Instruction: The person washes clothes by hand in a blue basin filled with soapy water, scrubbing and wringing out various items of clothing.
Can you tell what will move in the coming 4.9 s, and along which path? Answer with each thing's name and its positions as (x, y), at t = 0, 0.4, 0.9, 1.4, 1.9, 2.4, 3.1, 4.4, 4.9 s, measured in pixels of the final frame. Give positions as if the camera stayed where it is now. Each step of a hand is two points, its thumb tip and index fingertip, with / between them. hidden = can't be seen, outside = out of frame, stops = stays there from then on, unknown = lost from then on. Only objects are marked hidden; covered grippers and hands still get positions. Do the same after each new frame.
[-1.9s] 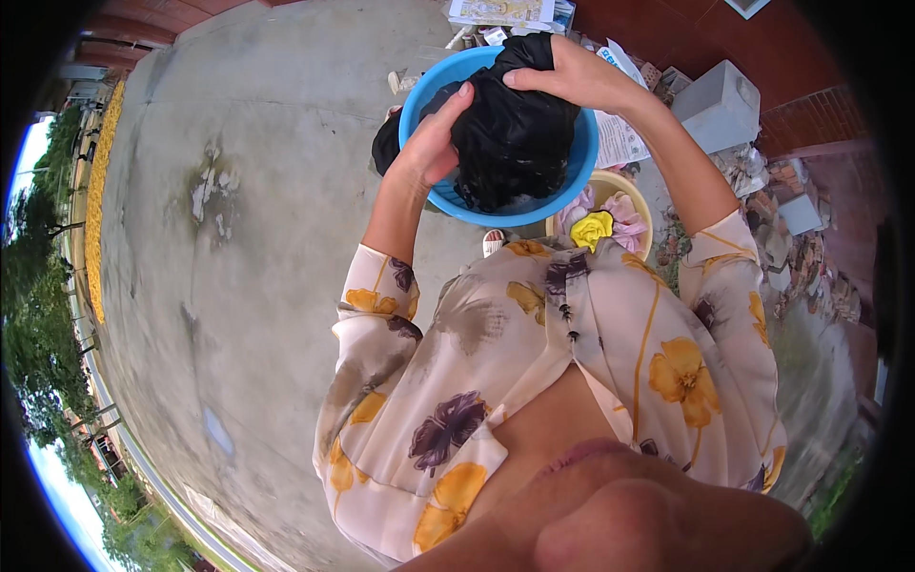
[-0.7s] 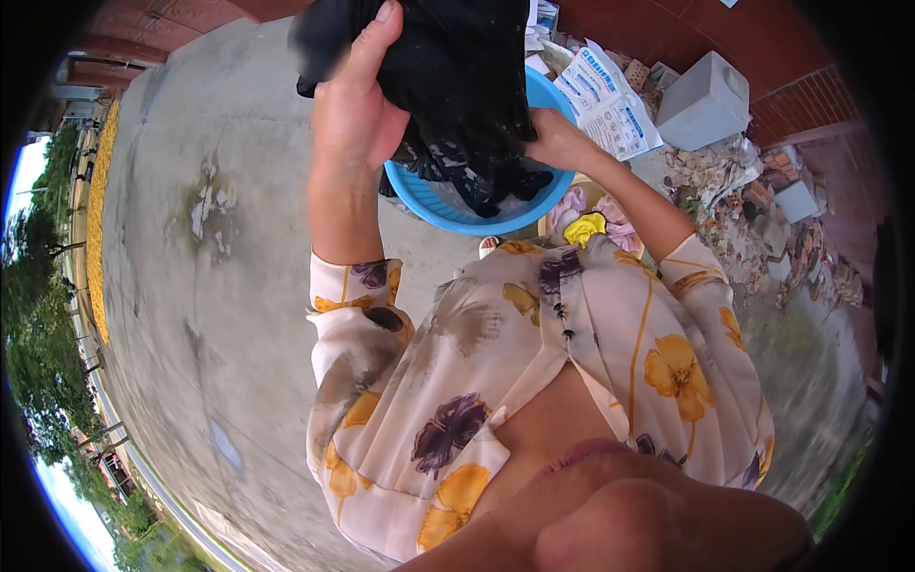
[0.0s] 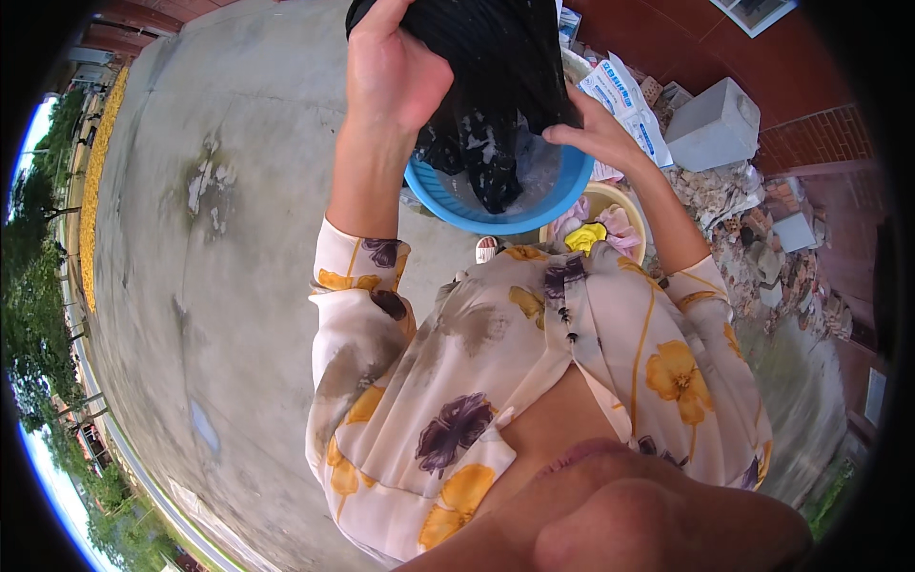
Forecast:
black wet garment: (489, 79) (496, 101) (509, 83) (511, 72) (444, 68) (544, 76) (517, 92) (518, 134) (502, 167)
left hand: outside (502, 31)/(496, 48) (460, 80)/(421, 15) (519, 100)/(485, 28) (564, 129)/(551, 90) (479, 107)/(476, 82) (504, 118)/(502, 67) (499, 62)/(515, 53) (520, 91)/(514, 87)
right hand: (548, 127)/(540, 89) (496, 123)/(503, 85) outside outside outside (636, 91)/(640, 73) (541, 107)/(526, 63) (504, 122)/(484, 111) (479, 131)/(481, 124)

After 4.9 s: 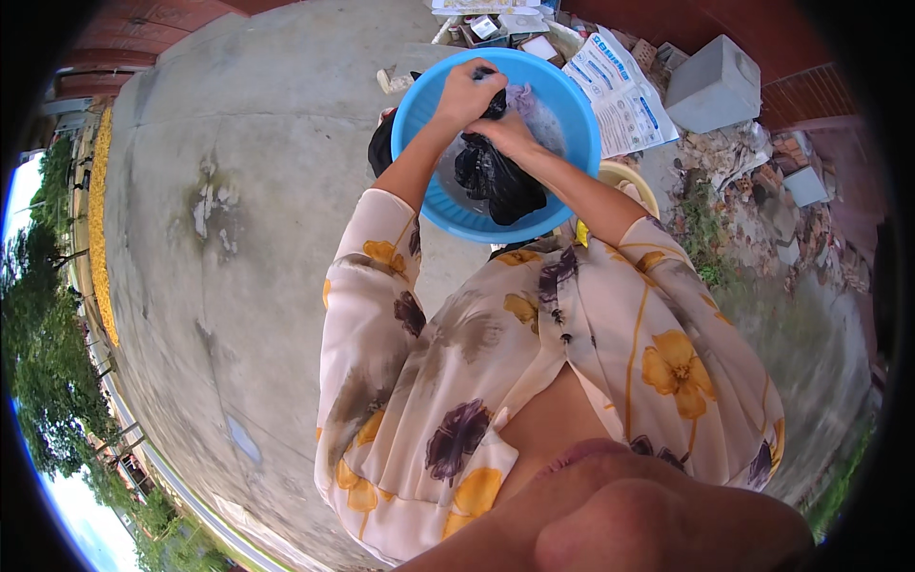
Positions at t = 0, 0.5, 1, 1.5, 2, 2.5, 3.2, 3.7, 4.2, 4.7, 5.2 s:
black wet garment: (495, 160) (496, 157) (516, 80) (506, 96) (486, 112) (521, 105) (501, 116) (459, 219) (463, 233) (547, 90) (436, 117)
left hand: (502, 79)/(495, 74) (518, 70)/(503, 55) (467, 137)/(463, 113) (459, 99)/(482, 93) (486, 114)/(504, 112) (476, 97)/(517, 107) (466, 101)/(488, 100) (513, 117)/(516, 129) (524, 149)/(503, 149) (484, 100)/(485, 99) (480, 165)/(400, 114)
right hand: (465, 127)/(468, 118) (474, 110)/(481, 105) (535, 35)/(539, 39) (492, 104)/(496, 99) (485, 135)/(484, 117) (512, 84)/(507, 84) (489, 133)/(496, 106) (470, 210)/(454, 194) (484, 216)/(469, 211) (538, 89)/(537, 66) (407, 136)/(395, 104)

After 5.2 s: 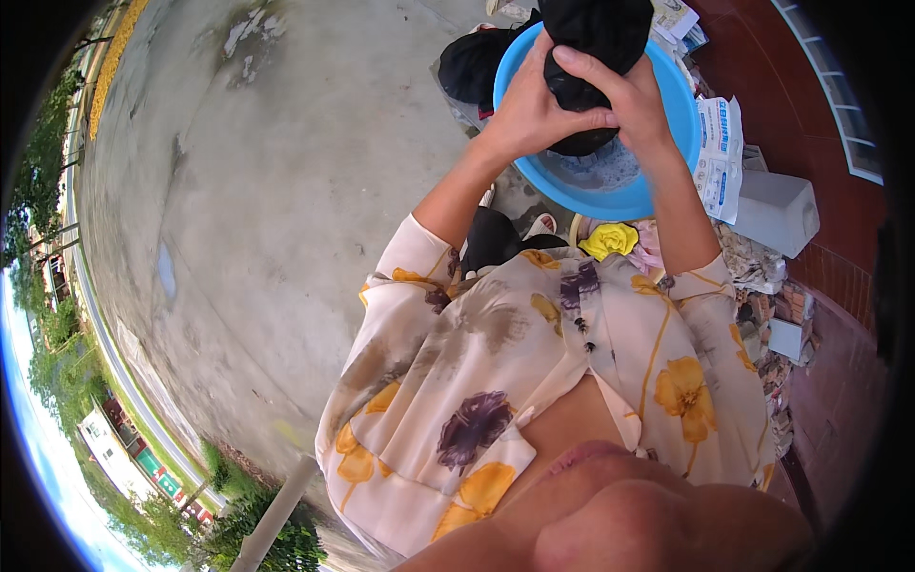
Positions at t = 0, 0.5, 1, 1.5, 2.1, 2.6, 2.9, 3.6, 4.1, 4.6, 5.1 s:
black wet garment: (586, 60) (341, 80) (361, 125) (381, 129) (386, 123) (432, 103) (462, 84) (471, 82) stops
black garment: (472, 66) (472, 66) (472, 66) (484, 47) (511, 51) (552, 31) stops
red and pale pink garment: (485, 29) (485, 29) (485, 29) (485, 29) (485, 29) (511, 58) (505, 53) (515, 44) stops
grey-blue garment: (583, 169) (583, 169) (583, 169) (583, 169) (583, 169) (583, 169) (583, 169) (583, 169) (599, 135) (589, 137) (572, 152)
left hand: (605, 129)/(562, 33) (376, 101)/(377, 98) (387, 141)/(383, 139) (401, 144)/(398, 146) (406, 134)/(404, 137) (446, 117)/(437, 120) (467, 99)/(447, 88) (434, 103)/(432, 93) (591, 94)/(576, 79) (551, 92)/(549, 78) (571, 125)/(573, 98)
right hand: (569, 56)/(570, 22) (346, 96)/(358, 70) (449, 107)/(439, 83) (468, 87)/(464, 84) (510, 79)/(497, 74) (540, 85)/(541, 84) (520, 82)/(522, 80) (378, 67)/(378, 54) (615, 134)/(634, 136) (637, 155)/(644, 148) (583, 132)/(587, 128)

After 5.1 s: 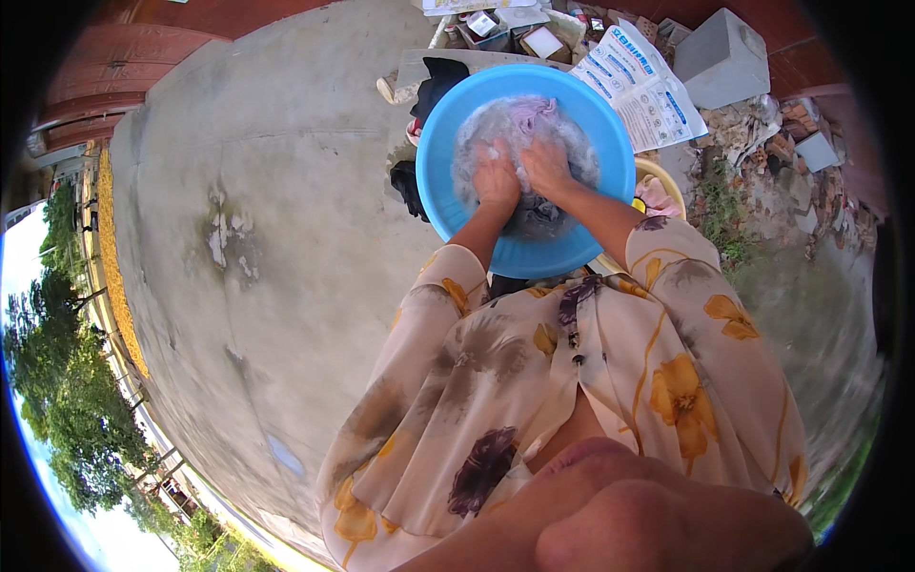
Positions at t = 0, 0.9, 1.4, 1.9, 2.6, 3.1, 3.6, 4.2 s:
grey-blue garment: (526, 193) (518, 176) (521, 195) (523, 161) (519, 165) (488, 171) (525, 171) (510, 164)
left hand: (509, 170)/(491, 145) (511, 182)/(491, 151) (505, 167)/(500, 168) (472, 170)/(476, 156) (512, 136)/(531, 138) (499, 147)/(514, 147) (505, 155)/(514, 153) (472, 170)/(460, 156)
right hand: (521, 169)/(521, 161) (526, 176)/(528, 146) (525, 155)/(527, 154) (568, 139)/(571, 139) (515, 131)/(523, 131) (499, 145)/(502, 151) (529, 163)/(532, 163) (575, 145)/(583, 130)

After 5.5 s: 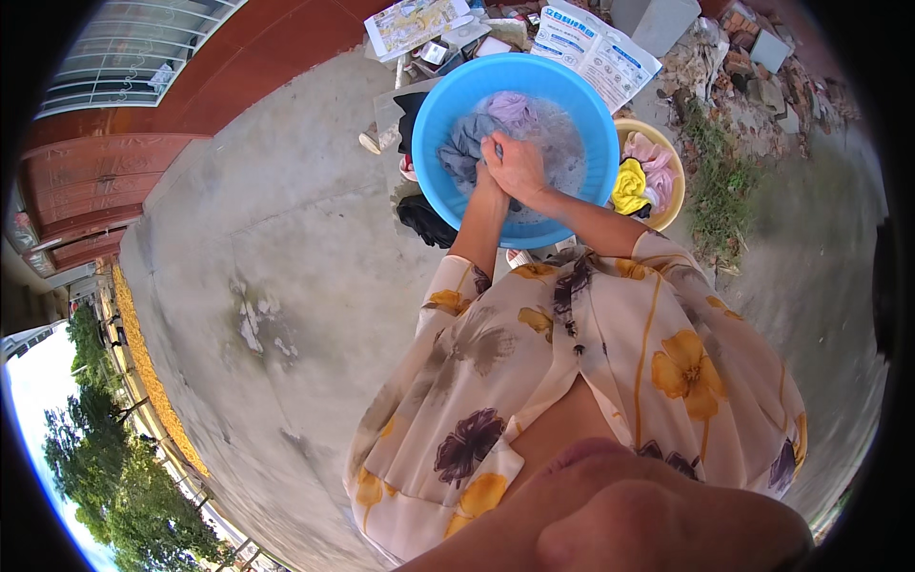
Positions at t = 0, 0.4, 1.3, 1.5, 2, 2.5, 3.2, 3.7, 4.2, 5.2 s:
grey-blue garment: (479, 150) (468, 156) (478, 147) (496, 142) (513, 144) (511, 143) (506, 165) (523, 163) (528, 160) (519, 168)
left hand: (494, 136)/(509, 133) (495, 146)/(508, 137) (494, 136)/(507, 129) (502, 133)/(519, 129) (495, 134)/(509, 156) (504, 130)/(521, 126) (474, 149)/(450, 149) (487, 135)/(479, 149) (495, 138)/(505, 135) (480, 132)/(483, 137)
right hand: (490, 133)/(495, 139) (489, 139)/(494, 143) (487, 135)/(497, 134) (506, 117)/(515, 118) (543, 114)/(559, 118) (512, 120)/(525, 119) (501, 163)/(508, 155) (540, 127)/(557, 104) (501, 123)/(515, 118) (484, 142)/(503, 127)

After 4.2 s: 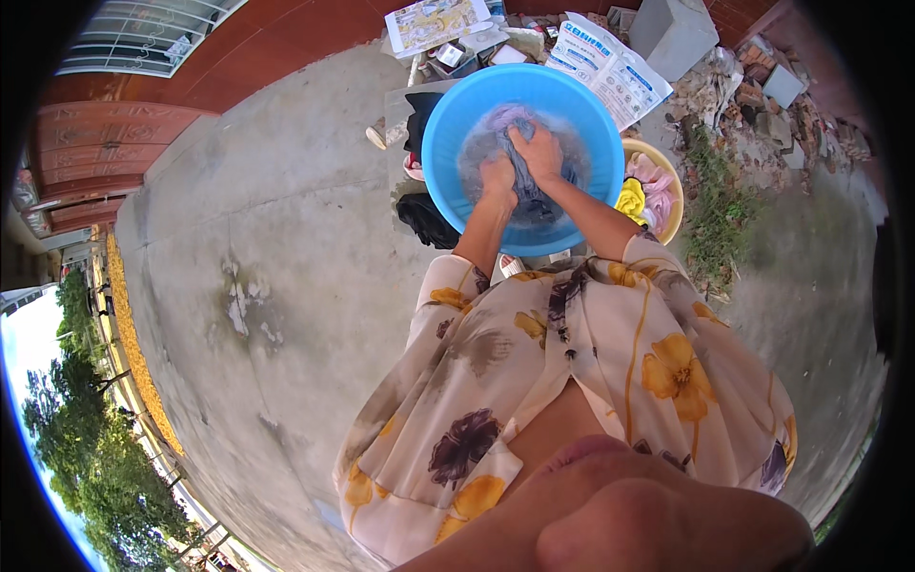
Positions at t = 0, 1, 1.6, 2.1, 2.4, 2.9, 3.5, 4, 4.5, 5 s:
grey-blue garment: (523, 172) (514, 179) (534, 180) (519, 173) (479, 165) (514, 174) (512, 165) (506, 160) (496, 164) (480, 153)
left hand: (492, 148)/(502, 146) (478, 141)/(480, 146) (502, 148)/(512, 149) (478, 140)/(482, 150) (485, 150)/(490, 147) (469, 148)/(472, 152) (489, 147)/(496, 150) (463, 158)/(455, 154) (464, 149)/(466, 139) (422, 146)/(429, 115)
right hand: (500, 134)/(513, 130) (482, 152)/(501, 138) (507, 132)/(520, 134) (531, 124)/(559, 122) (477, 155)/(495, 153) (517, 131)/(544, 129) (495, 136)/(513, 144) (524, 130)/(540, 127) (521, 194)/(512, 170) (542, 180)/(543, 160)

